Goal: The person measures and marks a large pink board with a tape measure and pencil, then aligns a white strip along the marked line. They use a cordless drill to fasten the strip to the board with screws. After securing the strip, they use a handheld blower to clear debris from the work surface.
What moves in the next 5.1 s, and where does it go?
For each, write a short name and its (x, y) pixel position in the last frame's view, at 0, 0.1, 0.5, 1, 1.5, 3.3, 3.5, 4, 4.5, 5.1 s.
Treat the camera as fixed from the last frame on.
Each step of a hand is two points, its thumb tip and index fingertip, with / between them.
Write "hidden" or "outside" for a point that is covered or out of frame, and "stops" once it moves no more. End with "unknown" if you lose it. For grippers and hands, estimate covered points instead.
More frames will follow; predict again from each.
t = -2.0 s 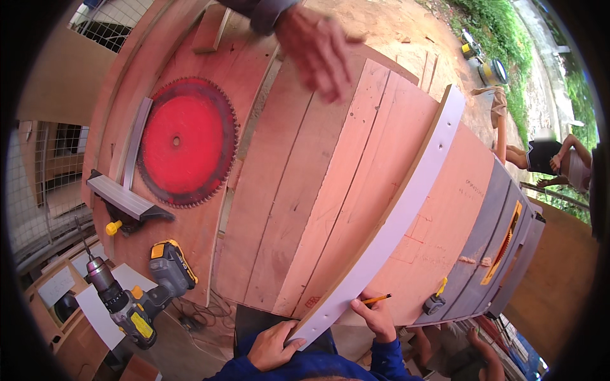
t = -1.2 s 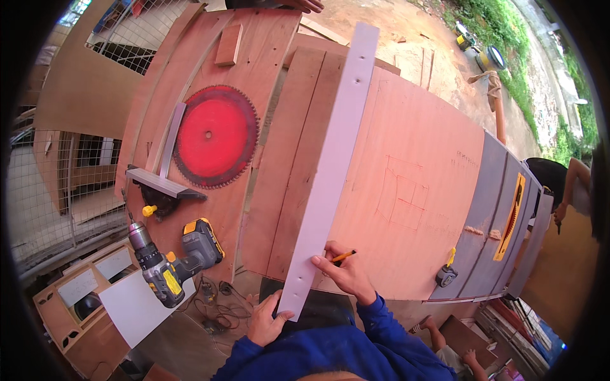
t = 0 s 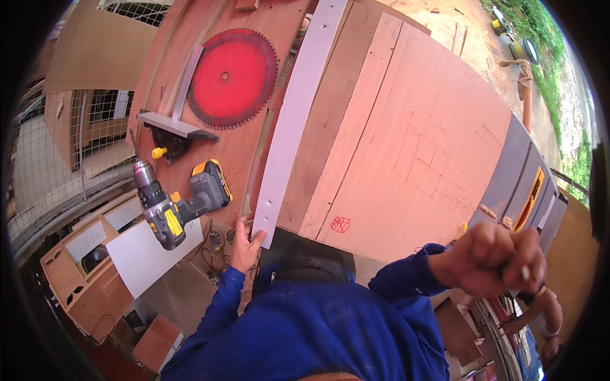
long white wooden strip: (295, 110) (293, 115) (289, 116) (290, 123) (289, 124) (294, 133) (300, 135) (284, 131) (279, 141) (273, 148)
orange pencil: (525, 273) (529, 362) hidden hidden hidden hidden hidden hidden hidden hidden
left hand: (264, 229)/(252, 215) (265, 229)/(252, 215) (265, 230)/(252, 216) (265, 231)/(253, 217) (265, 233)/(254, 219) (276, 239)/(263, 218) (278, 240)/(266, 219) (251, 234)/(241, 215) (243, 239)/(236, 222) (238, 244)/(232, 227)
right hand: (531, 289)/(525, 287) (528, 354)/(519, 357) unknown

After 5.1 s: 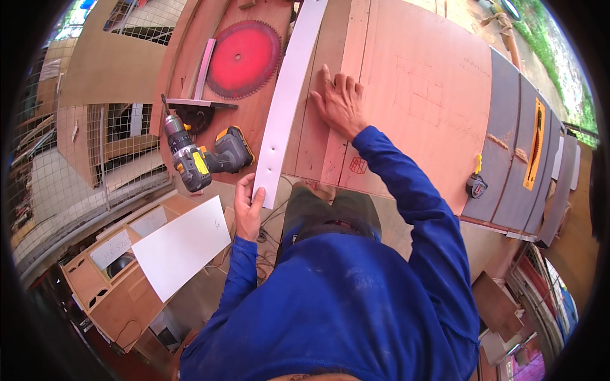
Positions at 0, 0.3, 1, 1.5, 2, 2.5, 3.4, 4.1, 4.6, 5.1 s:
long white wooden strip: (287, 95) (290, 93) (316, 89) (315, 84) (314, 83) (313, 84) (312, 88) stops
left hand: (262, 186)/(256, 174) (268, 185)/(261, 173) (294, 183)/(295, 183) (293, 179)/(296, 181) stops
right hand: (315, 99)/(322, 80) (300, 212)/(302, 201) (319, 141)/(325, 124) (319, 136)/(324, 117) unknown

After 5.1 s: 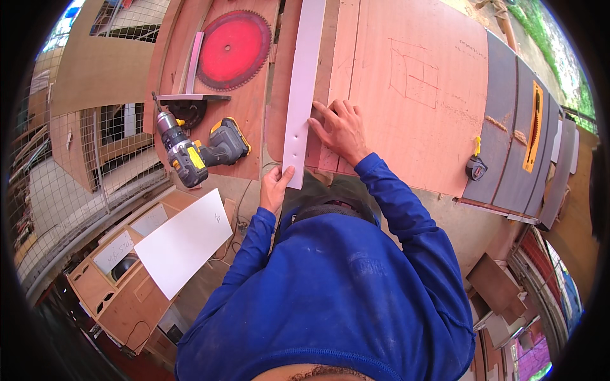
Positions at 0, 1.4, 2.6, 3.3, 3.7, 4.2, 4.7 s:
grey and yellow cordless drill: (199, 155) (199, 155) (199, 155) (173, 148) (194, 196) (201, 183) (212, 169)
small dark screw: hidden (342, 86) (296, 165) (268, 160) (277, 154) (286, 150) (286, 139)
left hand: (291, 168)/(293, 166) (289, 172)/(293, 171) (232, 183)/(218, 177) (181, 147)/(179, 134) (202, 213)/(197, 170) (214, 203)/(218, 158) (221, 187)/(236, 144)
right hand: (313, 122)/(318, 104) (349, 98)/(342, 86) (295, 166)/(299, 162) (273, 162)/(271, 157) (294, 154)/(290, 149) (298, 150)/(292, 142) (293, 141)/(285, 133)

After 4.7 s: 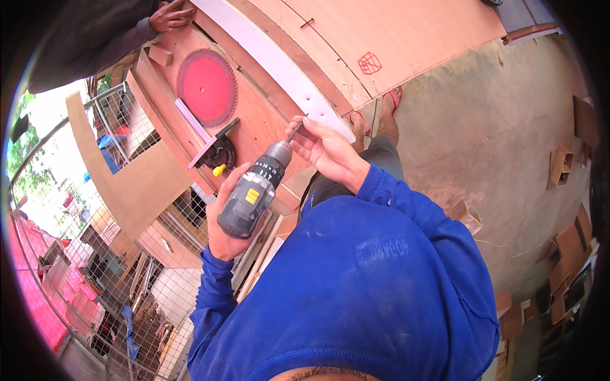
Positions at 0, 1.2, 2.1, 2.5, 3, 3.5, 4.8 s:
grey and yellow cordless drill: (252, 195) (261, 127) (271, 139) (268, 144) (272, 140) (280, 136) (256, 165)
small dark screw: (302, 121) (306, 98) (311, 103) (311, 105) (312, 104) (315, 104) (316, 108)
left hand: (266, 206)/(247, 164) (262, 150)/(270, 101) (280, 157)/(284, 103) (276, 161)/(281, 106) (285, 158)/(286, 104) (286, 154)/(290, 101) (282, 169)/(279, 123)
right hand: (309, 118)/(297, 118) (342, 129)/(359, 119) (331, 121)/(332, 111) (331, 123)/(332, 111) (332, 123)/(331, 112) (334, 121)/(334, 109) (360, 138)/(375, 134)

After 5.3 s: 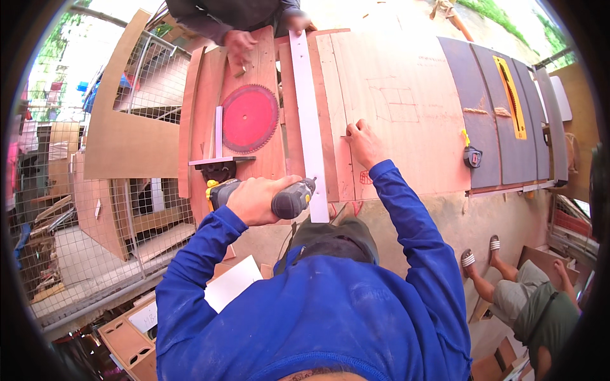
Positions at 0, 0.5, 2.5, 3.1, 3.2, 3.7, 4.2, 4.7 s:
grey and yellow cordless drill: (282, 198) (258, 187) (250, 182) (233, 180) stops
small dark screw: (346, 136) (323, 149) hidden hidden hidden hidden hidden hidden
left hand: (286, 211)/(298, 181) (269, 207)/(270, 174) (266, 198)/(257, 204) (300, 50)/(285, 47) (296, 41)/(289, 39) stops
right hand: (348, 138)/(351, 133) (323, 147)/(319, 148) (317, 33)/(324, 30) (314, 36)/(326, 29) (311, 37)/(326, 29) (310, 39)/(325, 32) stops

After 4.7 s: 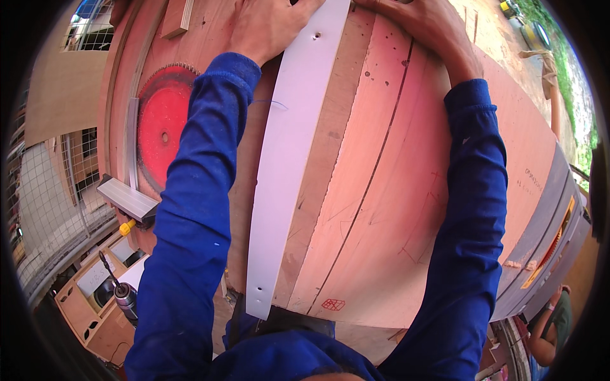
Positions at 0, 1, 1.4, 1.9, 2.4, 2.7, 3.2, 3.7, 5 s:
long white wooden strip: (282, 166) (282, 165) (289, 166) (291, 157) (270, 200) stops
grey and yellow cordless drill: (128, 303) (128, 303) (128, 303) (128, 303) (128, 303) (128, 303) (139, 306) (125, 298) hidden
small dark screw: hidden hidden hidden hidden hidden (284, 230) (203, 222) (221, 193) (312, 4)
left hand: outside outside outside outside (203, 288)/(167, 187) outside/(241, 366) (157, 318)/(122, 286) (147, 327)/(105, 275) unknown
right hand: outside outside outside (393, 158)/(384, 129) (341, 245)/(338, 210) (293, 237)/(290, 209) (218, 227)/(212, 210) (237, 164)/(222, 149) (326, 13)/outside

